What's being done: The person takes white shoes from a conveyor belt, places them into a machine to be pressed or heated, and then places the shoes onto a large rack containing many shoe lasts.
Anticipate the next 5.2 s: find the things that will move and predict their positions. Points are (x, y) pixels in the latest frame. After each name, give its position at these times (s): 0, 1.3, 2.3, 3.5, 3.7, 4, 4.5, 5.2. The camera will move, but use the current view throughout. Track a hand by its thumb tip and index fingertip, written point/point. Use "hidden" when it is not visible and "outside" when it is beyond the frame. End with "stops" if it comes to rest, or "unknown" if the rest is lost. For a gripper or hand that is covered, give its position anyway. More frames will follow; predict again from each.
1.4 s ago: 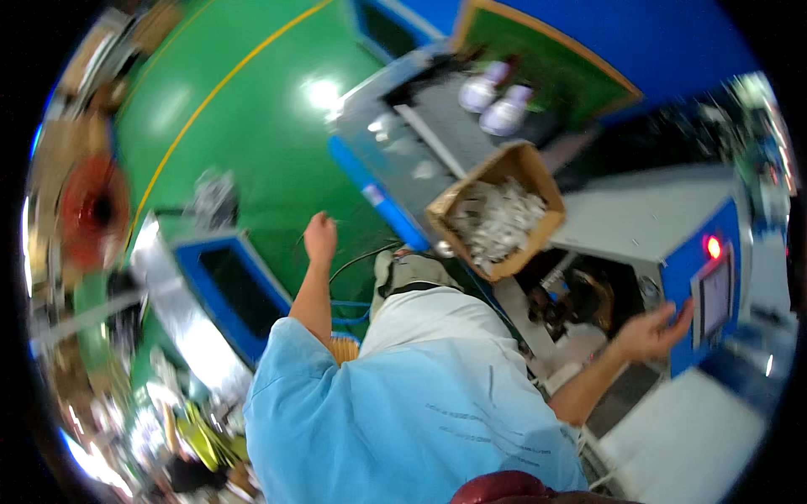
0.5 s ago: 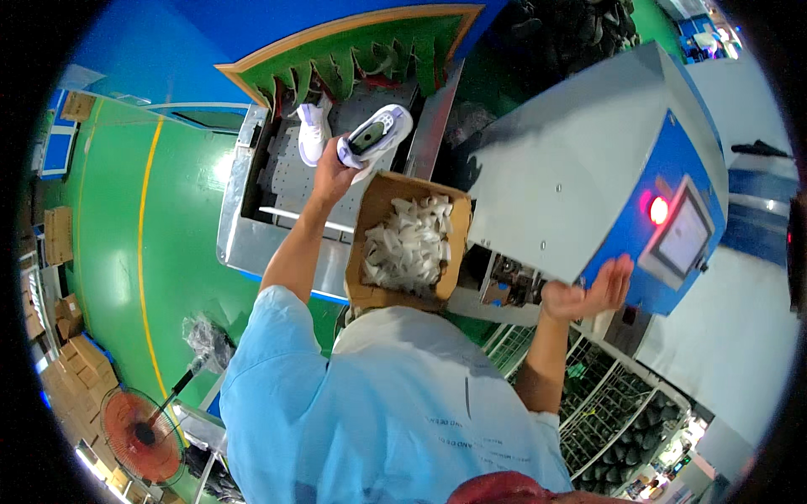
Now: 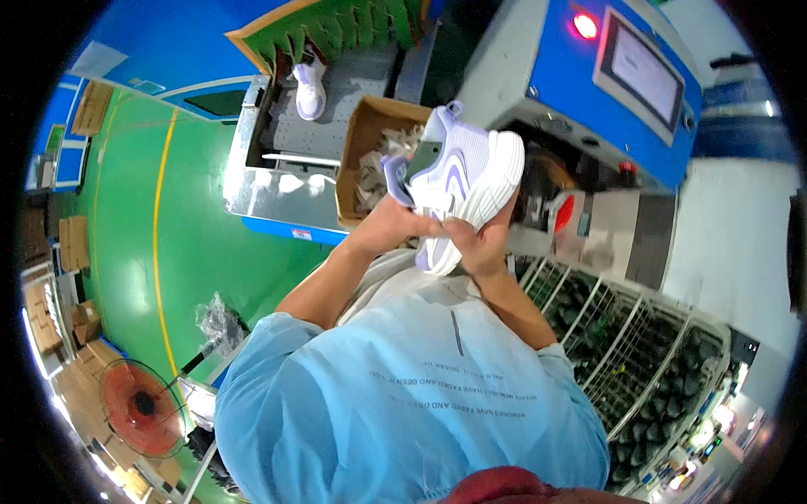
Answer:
white and lavender sneaker: (469, 186) (579, 305) (625, 223) (611, 286) (608, 287) (559, 274) (565, 281) (552, 342)
dark green shoe last: (425, 159) hidden hidden hidden hidden hidden hidden (541, 198)
left hand: (441, 226)/(433, 162) (495, 246)/(487, 250) (499, 227)/(500, 236) (474, 184)/(466, 181) (528, 173)/(525, 151) (533, 153)/(528, 137) (546, 166)/(529, 141) (519, 202)/(501, 190)
right hand: (442, 226)/(514, 155) (529, 286)/(527, 238) (521, 197)/(552, 165) (520, 205)/(547, 179) (516, 204)/(554, 190) (516, 196)/(548, 194) (518, 199)/(549, 199) (486, 245)/(525, 245)

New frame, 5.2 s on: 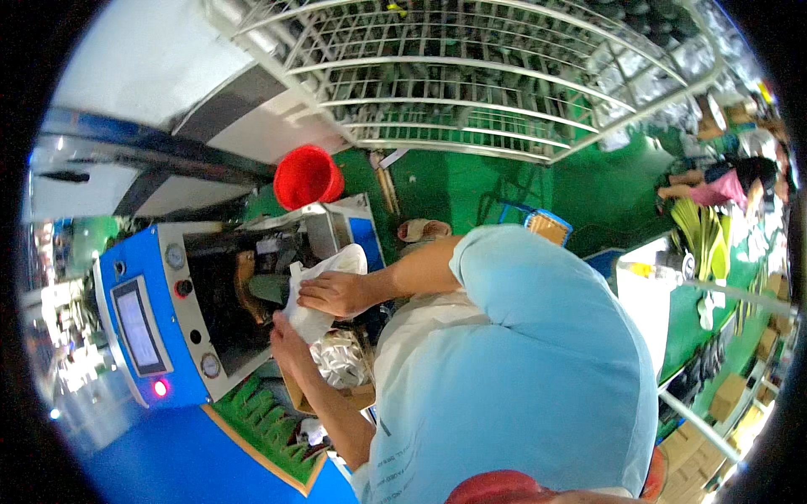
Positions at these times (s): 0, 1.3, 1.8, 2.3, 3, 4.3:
white and lavender sneaker: (322, 292) (391, 319) (376, 275) (400, 227) (400, 234) (412, 311)
dark green shoe last: (269, 289) (278, 294) (343, 142) (542, 65) (534, 64) (405, 36)
left hand: (279, 315)/(288, 317) (367, 330)/(379, 322) (356, 271)/(368, 270) (384, 210)/(391, 225) (389, 218)/(390, 232) (392, 330)/(405, 327)
right hand: (328, 313)/(300, 297) (290, 294)/(281, 276) (386, 172)/(371, 138) (519, 86)/(542, 74) (508, 87)/(534, 70) (395, 47)/(411, 24)

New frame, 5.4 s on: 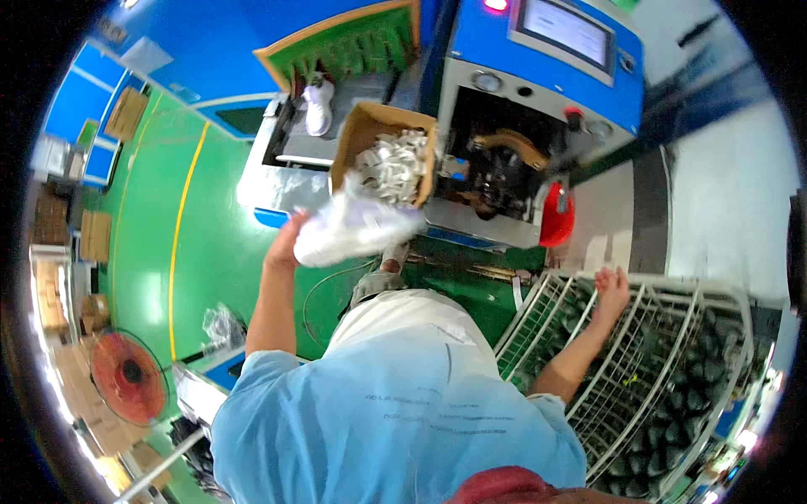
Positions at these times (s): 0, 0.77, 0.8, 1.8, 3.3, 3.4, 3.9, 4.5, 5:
white and lavender sneaker: (357, 229) (280, 180) stops
white and lavender sneaker: (318, 105) (321, 95) (321, 94) (395, 147) (524, 198) (518, 191) (514, 179) (501, 219) (454, 258)
dark green shoe last: hidden hidden hidden hidden hidden hidden hidden (507, 177) (492, 192)
small white paper strip: hidden hidden hidden hidden (491, 199) (489, 199) (435, 181) hidden hidden
left hand: (303, 211)/(317, 211) (318, 129)/(314, 124) (319, 123)/(315, 118) (362, 170)/(365, 137) (488, 205)/(489, 207) (488, 202)/(490, 207) (432, 184)/(436, 191) (467, 196)/(475, 228) (451, 236)/(454, 253)
right hand: (613, 271)/(619, 266) (465, 63)/(485, 46) (463, 65)/(484, 47) (427, 144)/(450, 97) (519, 193)/(550, 170) (509, 189)/(535, 158) (507, 182)/(527, 151) (479, 252)/(501, 226) (488, 201)/(499, 199)

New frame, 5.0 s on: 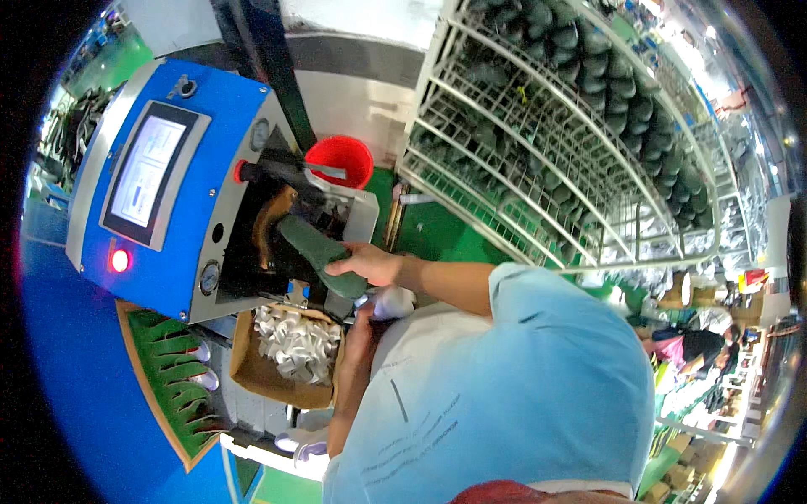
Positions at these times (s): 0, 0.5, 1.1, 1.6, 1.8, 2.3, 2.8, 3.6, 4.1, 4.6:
white and lavender sneaker: (306, 444) (306, 444) (306, 444) (306, 444) (306, 444) (306, 444) (306, 444) (306, 444) (313, 456) (524, 479)
white and lavender sneaker: (388, 304) (386, 269) (401, 251) (393, 264) (390, 261) (393, 257) (397, 252) (295, 404) (308, 431) (511, 463)
dark green shoe last: (320, 255) (472, 123) (473, 74) (476, 66) (469, 67) (456, 52) (487, 89) hidden hidden hidden
left hand: (366, 304)/(381, 296) (341, 275)/(364, 264) (360, 257)/(380, 251) (356, 278)/(373, 268) (355, 275)/(371, 264) (356, 266)/(375, 259) (360, 258)/(378, 251) (328, 441)/(322, 434) (337, 436)/(337, 441) (531, 460)/(535, 464)
right hand: (331, 268)/(327, 248) (481, 155)/(492, 130) (467, 80)/(493, 80) (460, 64)/(482, 66) (451, 69)/(468, 65) (455, 56)/(474, 49) (476, 99)/(489, 77) (426, 114)/(429, 103) (316, 224)/(302, 211) (278, 301)/(261, 299)

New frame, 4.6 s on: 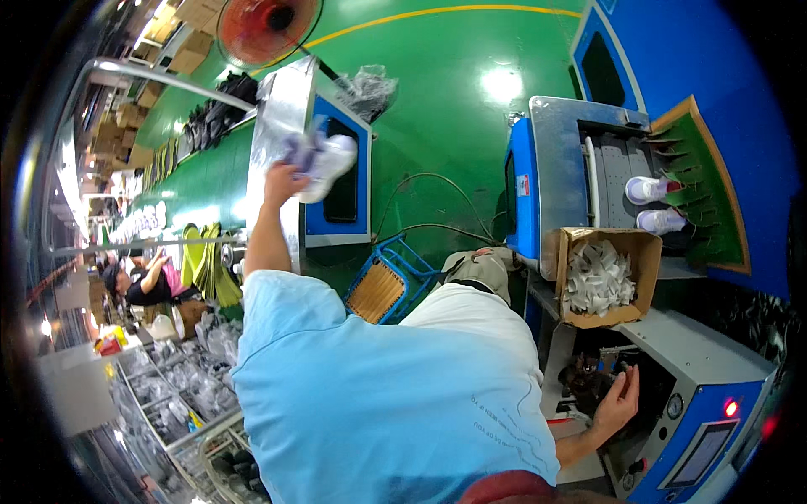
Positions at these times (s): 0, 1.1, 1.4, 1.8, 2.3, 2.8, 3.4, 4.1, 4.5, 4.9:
white and lavender sneaker: (661, 222) (645, 226) (672, 230) (665, 304) (625, 412) (563, 413) (558, 421) (553, 409) (564, 429) (586, 414)
dark green shoe last: hidden hidden (669, 229) (674, 270) hidden hidden (572, 396) (582, 404) (587, 408) (590, 406)
left hand: (303, 178)/(295, 169) (644, 231)/(646, 210) (655, 234)/(669, 221) (639, 303)/(663, 281) (618, 374)/(625, 358) (561, 404)/(549, 385) (598, 365)/(577, 374) (573, 383)/(574, 381) (555, 403)/(562, 398) (558, 394)/(562, 391)
right hand: (626, 376)/(637, 366) (672, 385)/(687, 405) (677, 383)/(691, 400) (649, 360)/(677, 380) (587, 405)/(624, 441) (543, 418)/(581, 425) (548, 441)/(569, 421) (544, 425)/(572, 414) (564, 437)/(578, 433) (583, 404)/(608, 422)

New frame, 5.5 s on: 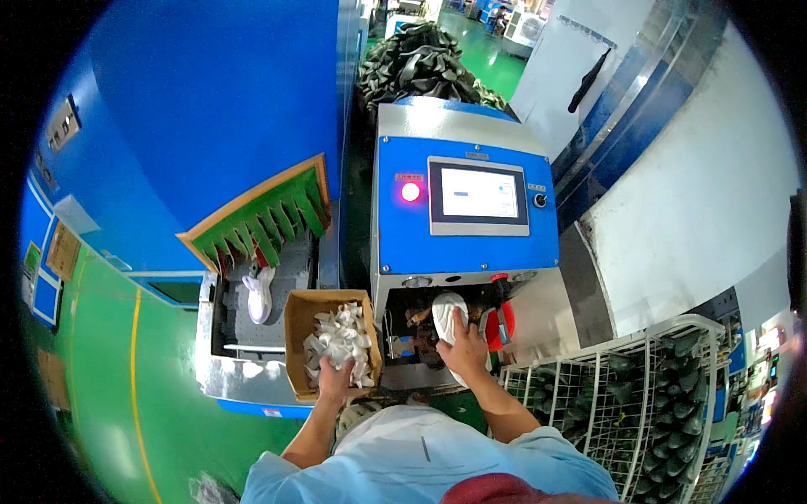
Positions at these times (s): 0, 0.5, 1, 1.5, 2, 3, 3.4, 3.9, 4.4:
white and lavender sneaker: (451, 330) (449, 379) (421, 420) (406, 397) (408, 398) (230, 373) stops
white and lavender sneaker: (258, 294) (258, 294) (258, 294) (258, 294) (255, 295) (249, 297) (267, 280) (389, 368) (461, 403)
dark green shoe last: (452, 336) (451, 329) (438, 350) (612, 418) hidden hidden hidden hidden hidden
dark green shoe last: hidden hidden hidden hidden hidden (250, 279) (259, 272) (358, 350) (424, 398)
left hand: (349, 360)/(335, 358) (421, 361)/(437, 385) (423, 400)/(430, 405) (405, 389)/(408, 388) (402, 403)/(389, 387) (266, 301)/(249, 294) (268, 294)/(261, 284) (373, 404)/(374, 362) (407, 392)/(412, 401)
right hand: (443, 341)/(458, 308) (446, 407)/(460, 379) (445, 369)/(450, 357) (603, 418)/(611, 427) (614, 393)/(618, 399) (390, 284)/(417, 250) (389, 279)/(413, 249) (406, 355)/(386, 348) (470, 402)/(464, 366)

